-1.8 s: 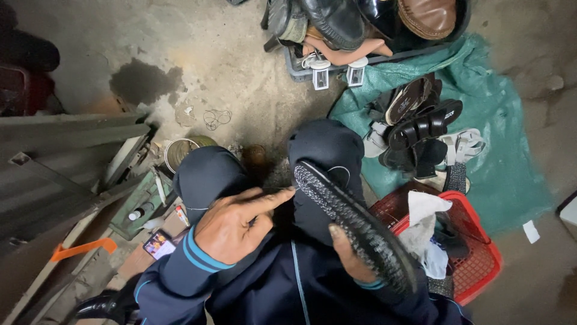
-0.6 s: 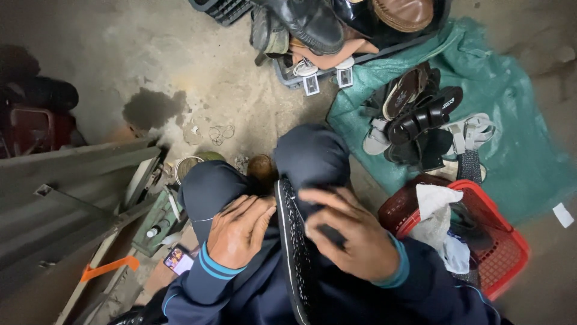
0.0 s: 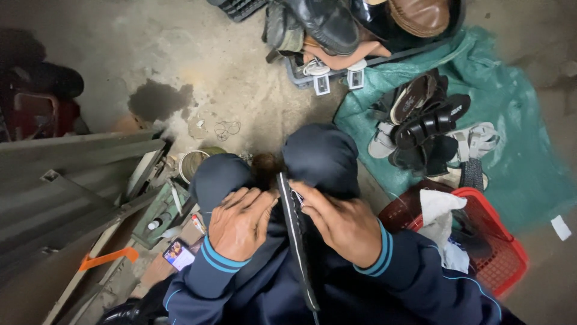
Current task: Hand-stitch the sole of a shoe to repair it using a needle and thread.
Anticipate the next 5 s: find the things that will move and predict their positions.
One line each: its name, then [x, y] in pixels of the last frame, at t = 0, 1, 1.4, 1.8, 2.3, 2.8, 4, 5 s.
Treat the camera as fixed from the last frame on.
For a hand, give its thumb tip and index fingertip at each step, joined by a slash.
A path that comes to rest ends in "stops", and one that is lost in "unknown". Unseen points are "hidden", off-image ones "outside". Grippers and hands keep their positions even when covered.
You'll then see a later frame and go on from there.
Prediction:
black shoe sole with white stitching: [298, 242] [292, 242] [292, 242] [295, 237] [301, 237] [310, 234] [299, 240] [299, 240]
stitching awl needle: hidden [249, 214] [254, 210] [266, 230] [263, 224] [280, 201] hidden [269, 230]
white thread: [298, 196] [264, 200] [262, 200] [254, 206] [242, 205] [287, 195] [241, 213] [226, 211]
left hand: [269, 202]/[273, 198] [257, 216]/[239, 226] [255, 205]/[251, 182] [268, 228]/[268, 223] [262, 215]/[248, 233] [278, 193]/[277, 181] [79, 282]/[84, 280] [259, 213]/[262, 208]
right hand: [306, 209]/[294, 182] [320, 233]/[310, 222] [275, 242]/[288, 179] [288, 230]/[288, 192] [300, 225]/[297, 194] [311, 229]/[313, 192] [345, 223]/[337, 216] [352, 200]/[349, 219]

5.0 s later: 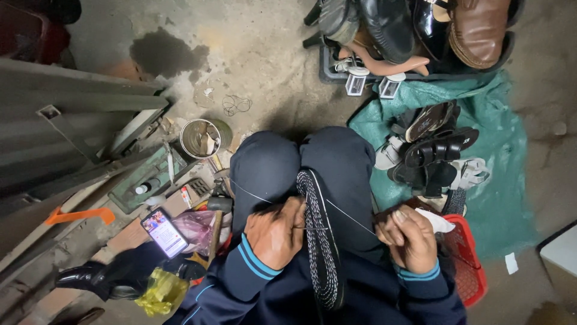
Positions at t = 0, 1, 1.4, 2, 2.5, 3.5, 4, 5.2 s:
black shoe sole with white stitching: [321, 237] [390, 215] [408, 205] [406, 207] [406, 210] [325, 255] stops
stitching awl needle: [308, 228] [331, 235] [323, 191] [355, 203] [356, 203] hidden hidden [286, 218]
white thread: [261, 199] [275, 206] [295, 207] [302, 204] [303, 202] [353, 208] [353, 226] [302, 216]
left hand: [301, 209]/[303, 203] [336, 222]/[343, 207] [305, 222]/[311, 198] [336, 228]/[348, 207] [330, 228]/[348, 207] [314, 216]/[325, 204] [327, 223]/[325, 221] [311, 227]/[274, 222]
right hand: [396, 214]/[389, 232] [390, 234]/[378, 238] [413, 212]/[405, 224] [410, 215]/[416, 210] [409, 217]/[405, 217] [352, 273]/[348, 237] [361, 233]/[361, 233] [342, 237]/[325, 215]

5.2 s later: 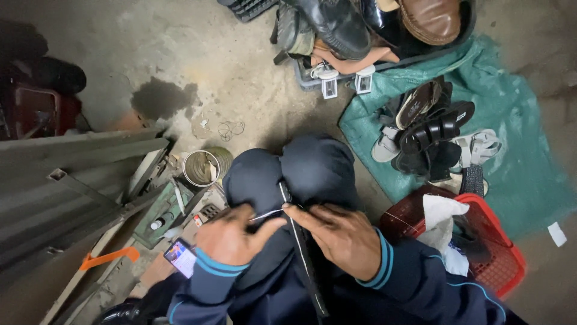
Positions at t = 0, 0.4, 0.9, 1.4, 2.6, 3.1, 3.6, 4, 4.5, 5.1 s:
black shoe sole with white stitching: [302, 247] [306, 247] [301, 242] [302, 242] [328, 237] [300, 241] stops
stitching awl needle: [260, 218] [249, 225] [247, 222] [250, 238] [290, 213] [280, 218] [269, 224] [261, 228] [270, 237] [271, 237]
white thread: [270, 213] [268, 214] [264, 210] [266, 206] [296, 192] [241, 217] [248, 215] [261, 211] [225, 221] [299, 218]
left hand: [284, 222]/[250, 224] [257, 229]/[240, 236] [251, 226]/[244, 232] [267, 230]/[265, 221] [289, 198]/[292, 195] [103, 270]/[120, 285] [180, 241]/[180, 242] [253, 218]/[253, 214] [269, 222]/[272, 212] [270, 222]/[274, 211]
right hand: [310, 225]/[287, 207] [336, 252]/[326, 242] [299, 245]/[299, 193] [301, 241]/[297, 190] [330, 238]/[331, 184] [298, 231]/[296, 192] [348, 206]/[357, 179] [303, 222]/[306, 219] [306, 219]/[310, 234] [324, 262]/[317, 242]

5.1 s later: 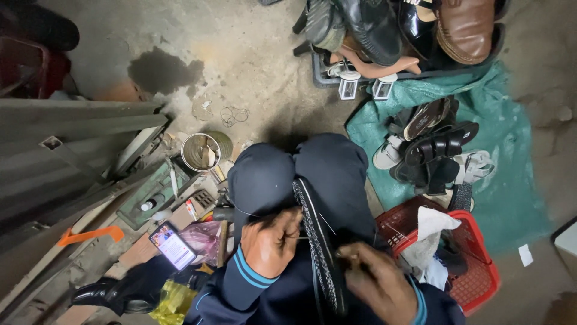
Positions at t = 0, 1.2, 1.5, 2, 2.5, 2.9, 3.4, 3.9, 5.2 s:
black shoe sole with white stitching: [321, 244] [380, 211] [381, 211] [386, 212] [391, 211] [369, 237] [331, 250] [345, 250] [339, 240]
stitching awl needle: [296, 238] [338, 205] [340, 204] [341, 205] [334, 200] hidden hidden hidden [249, 218]
white thread: [326, 223] [296, 197] [297, 197] [296, 198] [294, 196] [315, 195] [352, 211] [345, 208] [285, 206]
left hand: [295, 223]/[301, 213] [323, 230]/[334, 211] [325, 229]/[336, 210] [326, 230]/[337, 211] [319, 224]/[332, 203] [309, 213]/[330, 201] [303, 212]/[314, 202] [315, 214]/[323, 207] [274, 225]/[239, 218]
right hand: [349, 271]/[342, 249] [429, 219]/[412, 207] [428, 219]/[412, 205] [431, 221]/[412, 208] [399, 231]/[406, 209] [351, 260]/[374, 220] [347, 277]/[331, 239] [353, 214]/[356, 212] [334, 220]/[314, 204]

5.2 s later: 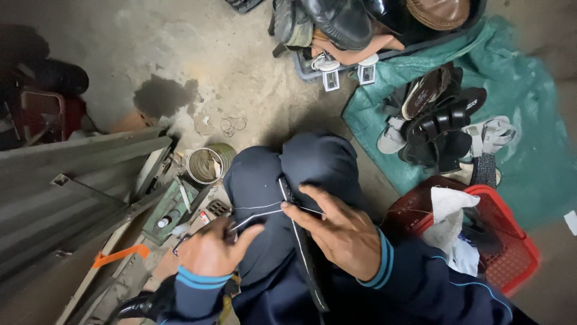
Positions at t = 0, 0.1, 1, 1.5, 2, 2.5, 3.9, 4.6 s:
black shoe sole with white stitching: [302, 244] [298, 242] [282, 240] [303, 249] [317, 257] [243, 274] [243, 274] [278, 242]
stitching awl needle: [236, 228] [223, 239] [280, 247] [277, 216] [276, 224] hidden [281, 228] [277, 232]
white thread: [265, 213] [259, 218] [278, 216] [275, 204] [291, 205] [228, 222] [306, 216] [303, 219]
left hand: [261, 232]/[228, 229] [248, 239]/[219, 242] [282, 239]/[278, 234] [279, 207]/[270, 219] [285, 224]/[288, 221] [19, 322]/outside [272, 229]/[273, 228] [272, 226]/[276, 212]
right hand: [311, 221]/[286, 208] [310, 226]/[284, 208] [316, 275]/[311, 229] [336, 263]/[332, 218] [342, 268]/[335, 218] [327, 240]/[343, 252] [333, 217]/[330, 236] [299, 315]/[312, 242]

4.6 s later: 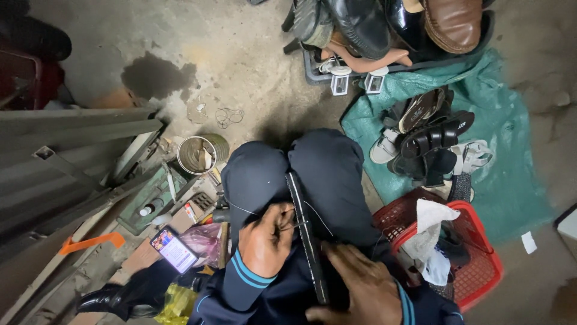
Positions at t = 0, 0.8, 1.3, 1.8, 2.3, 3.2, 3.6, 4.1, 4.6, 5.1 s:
black shoe sole with white stitching: [307, 237] [394, 205] [400, 202] [404, 203] [416, 204] [389, 249] [317, 237] [343, 241] [336, 244] [338, 242]
stitching awl needle: [290, 227] [323, 212] [330, 201] [335, 200] [330, 199] hidden hidden hidden hidden [279, 204]
white thread: [317, 217] [279, 203] [281, 200] [282, 200] [281, 199] [354, 201] [341, 197] [332, 205] [316, 195] [321, 200]
left hand: [286, 222]/[291, 208] [306, 234]/[316, 215] [313, 228]/[322, 209] [318, 226]/[326, 207] [317, 224]/[325, 205] [299, 211]/[316, 200] [278, 208]/[283, 195] [291, 200]/[295, 198] [296, 202]/[299, 200] [282, 207]/[280, 200]
right hand: [308, 312]/[321, 240] [424, 201]/[414, 196] [429, 202]/[419, 195] [433, 204]/[425, 191] [428, 224]/[422, 196] [328, 260]/[358, 227] [362, 215]/[365, 209] [333, 215]/[334, 212] [321, 204]/[315, 193] [341, 207]/[332, 178]

